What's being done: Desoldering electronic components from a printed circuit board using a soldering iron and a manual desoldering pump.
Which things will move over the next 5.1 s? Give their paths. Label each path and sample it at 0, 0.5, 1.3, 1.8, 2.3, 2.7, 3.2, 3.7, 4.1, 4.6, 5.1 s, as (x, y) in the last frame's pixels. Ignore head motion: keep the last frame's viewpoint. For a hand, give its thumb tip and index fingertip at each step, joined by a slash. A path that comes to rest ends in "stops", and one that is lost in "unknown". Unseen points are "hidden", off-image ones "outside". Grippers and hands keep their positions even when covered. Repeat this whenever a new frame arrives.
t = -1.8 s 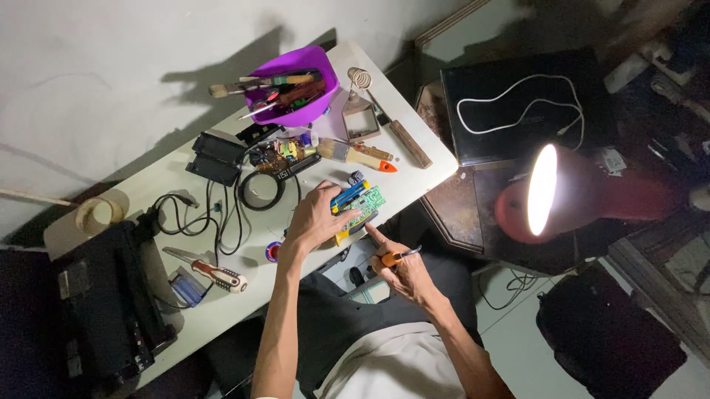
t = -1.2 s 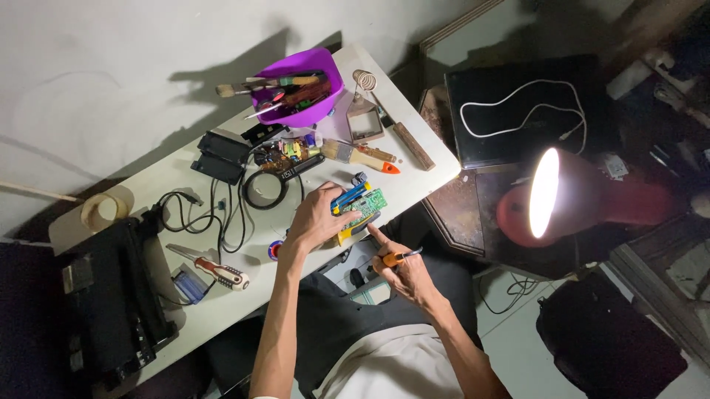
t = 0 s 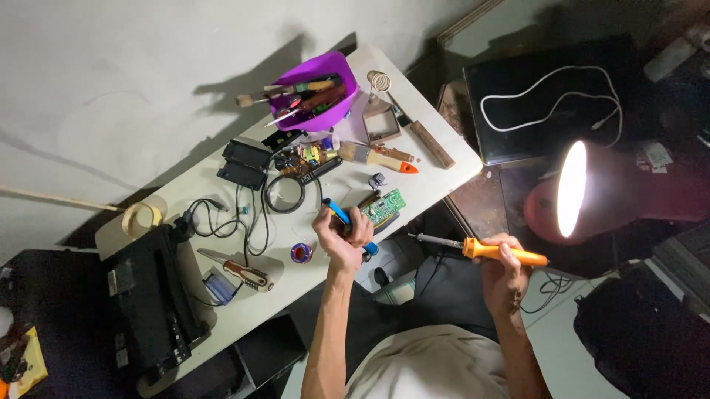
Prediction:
blue desoldering pump: (351, 225) (332, 211) (326, 200) (331, 195) (335, 207) (345, 230) (341, 221) (337, 198) stops
orange soldering iron: (477, 249) (465, 245) (450, 246) (448, 245) (450, 245) (458, 246) (455, 244) (449, 244) stops
left hand: (323, 207)/(351, 235) (314, 200)/(322, 189) (314, 193)/(318, 181) (324, 191)/(326, 175) (318, 203)/(333, 196) (296, 215)/(341, 247) (322, 210)/(336, 210) (329, 194)/(326, 172) (332, 192)/(326, 175) (334, 192)/(331, 178) (334, 194)/(331, 179)
right hand: (506, 246)/(487, 244) (489, 248)/(473, 241) (464, 251)/(458, 241) (462, 250)/(456, 241) (465, 251)/(459, 241) (474, 250)/(468, 242) (472, 249)/(465, 241) (463, 248)/(458, 239) stops

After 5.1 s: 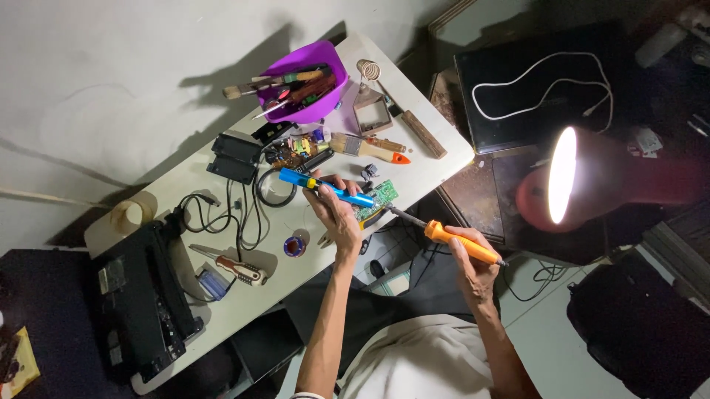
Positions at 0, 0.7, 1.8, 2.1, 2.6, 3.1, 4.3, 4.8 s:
blue desoldering pump: (327, 188) (328, 190) (331, 195) (332, 196) (333, 201) (335, 204) (326, 217) (328, 220)
orange soldering iron: (440, 233) (439, 232) (439, 233) (440, 234) (440, 234) (439, 234) (446, 238) (462, 235)
left hand: (326, 187)/(323, 171) (327, 188)/(324, 173) (332, 195)/(325, 179) (333, 196)/(328, 182) (336, 201)/(327, 187) (345, 202)/(330, 188) (318, 222)/(325, 208) (280, 210)/(327, 236)
right hand: (453, 237)/(448, 229) (452, 237)/(447, 227) (451, 238)/(447, 229) (453, 239)/(448, 230) (452, 239)/(447, 230) (452, 238)/(447, 229) (461, 238)/(455, 233) (485, 236)/(475, 230)

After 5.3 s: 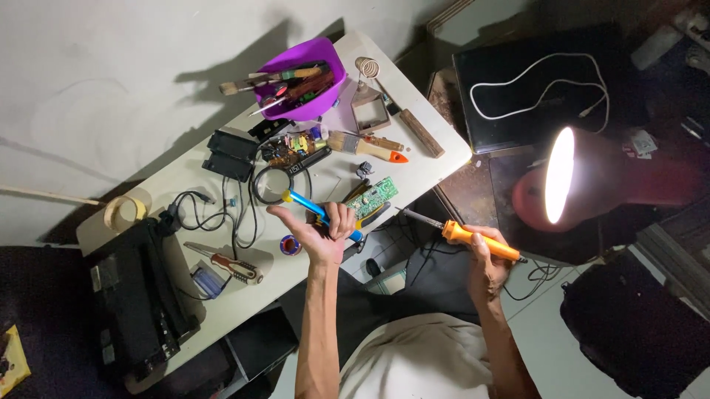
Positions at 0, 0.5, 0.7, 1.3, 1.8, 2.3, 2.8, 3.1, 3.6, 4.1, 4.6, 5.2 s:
blue desoldering pump: (325, 216) (327, 214) (332, 214) (331, 204) (380, 372) (352, 325) (308, 252) (322, 197) (330, 189) (325, 193) (331, 196) (327, 201)
orange soldering iron: (457, 233) (457, 232) (456, 234) (452, 232) (456, 231) (454, 235) (453, 232) (446, 232) (439, 229) stops
left hand: (271, 209)/(326, 232) (281, 197)/(322, 232) (292, 191)/(325, 230) (316, 197)/(330, 188) (361, 377)/(332, 360) (366, 342)/(363, 338) (303, 264)/(311, 238) (319, 191)/(314, 168) (330, 188)/(326, 169) (325, 193)/(320, 177) (333, 196)/(330, 183) (329, 200)/(325, 186)
right hand: (480, 234)/(470, 229) (478, 234)/(468, 228) (477, 235)/(469, 229) (471, 234)/(464, 227) (475, 236)/(466, 229) (474, 238)/(466, 232) (472, 235)/(464, 227) (462, 234)/(456, 227) (449, 231)/(445, 222) (447, 231)/(443, 224) (452, 227)/(446, 221) (452, 225)/(448, 219)

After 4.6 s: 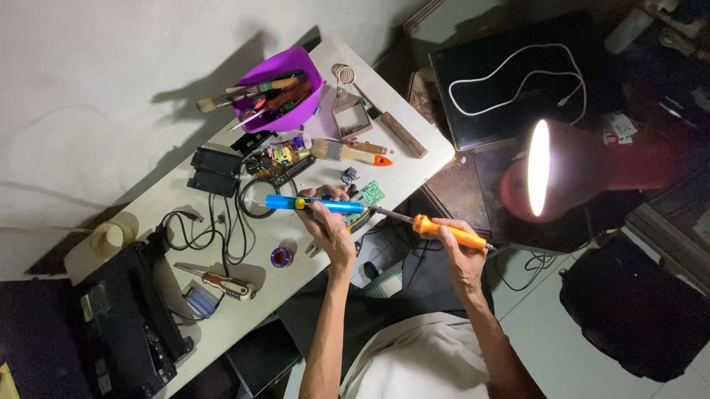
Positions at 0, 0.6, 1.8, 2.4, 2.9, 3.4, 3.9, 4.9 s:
blue desoldering pump: (315, 205) (312, 211) (320, 206) (321, 205) (321, 204) (337, 197) (345, 199) (346, 192)
orange soldering iron: (427, 226) (427, 225) (429, 227) (428, 226) (427, 227) (442, 225) (449, 223) (398, 259)
left hand: (317, 205)/(313, 192) (314, 210)/(309, 195) (327, 206)/(319, 194) (324, 213)/(317, 202) (327, 205)/(319, 193) (350, 203)/(335, 203) (358, 208)/(338, 205) (359, 201)/(337, 197)
right hand: (439, 226)/(434, 220) (440, 224)/(436, 219) (441, 227)/(437, 221) (441, 227)/(438, 220) (442, 228)/(438, 221) (460, 224)/(450, 218) (469, 225)/(461, 215) (389, 258)/(391, 256)

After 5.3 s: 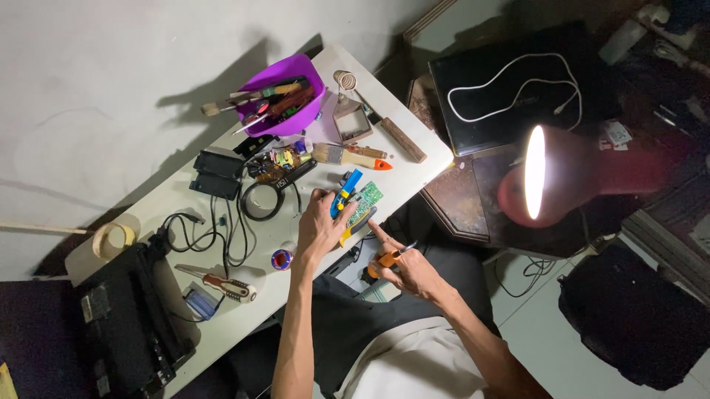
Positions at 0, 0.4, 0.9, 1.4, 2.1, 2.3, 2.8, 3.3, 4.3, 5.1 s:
blue desoldering pump: (344, 194) (343, 196) (342, 196) (342, 198) (339, 194) (337, 195) (336, 198) (332, 199) (290, 192) (298, 186)
orange soldering iron: (387, 260) (386, 258) (384, 255) (385, 258) (371, 263) (372, 264) (361, 255) (366, 260) (414, 236) (410, 236)
green circuit board: (362, 203) (360, 205) (359, 206) (360, 208) (354, 202) (353, 204) (350, 203) (348, 206) (338, 208) (338, 208)
yellow-handled pliers: (346, 233) (345, 232) (343, 232) (342, 234) (336, 229) (328, 234) (319, 240) (304, 248) (301, 241) (301, 241)
left hand: (357, 204)/(337, 198) (357, 204)/(338, 193) (356, 207)/(341, 203) (354, 210)/(337, 209) (347, 205)/(333, 201) (345, 206)/(332, 202) (347, 208)/(332, 199) (344, 209)/(331, 203) (288, 189)/(281, 165) (297, 186)/(296, 164)
right hand: (373, 267)/(377, 266) (373, 266)/(376, 263) (372, 264)/(375, 262) (372, 267)/(376, 264) (356, 274)/(364, 272) (356, 276)/(367, 273) (354, 270)/(370, 265) (352, 274)/(363, 269) (434, 242)/(424, 232) (429, 245)/(422, 233)

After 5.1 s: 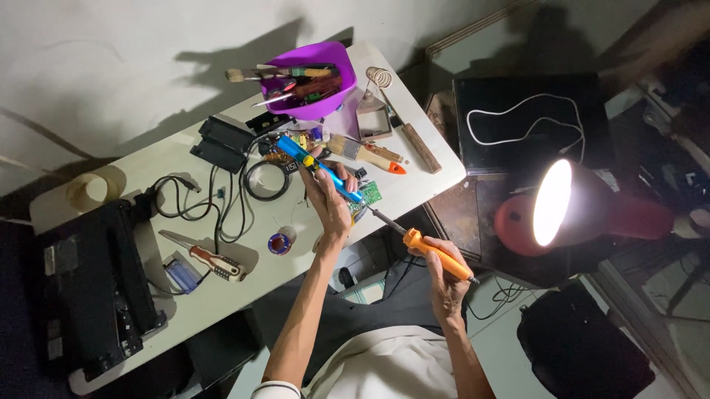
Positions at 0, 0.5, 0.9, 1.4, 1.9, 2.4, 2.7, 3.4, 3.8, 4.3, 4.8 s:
blue desoldering pump: (321, 170) (319, 170) (320, 170) (320, 170) (321, 170) (325, 171) (325, 170) (316, 180) (314, 206) (323, 202) (321, 202)
left hand: (321, 168)/(322, 147) (325, 168)/(322, 148) (321, 168)/(322, 147) (322, 168)/(322, 147) (321, 169)/(322, 149) (330, 171)/(330, 150) (330, 172)/(333, 152) (317, 181)/(326, 180) (266, 200)/(314, 217) (285, 181)/(320, 220) (289, 173)/(315, 222)

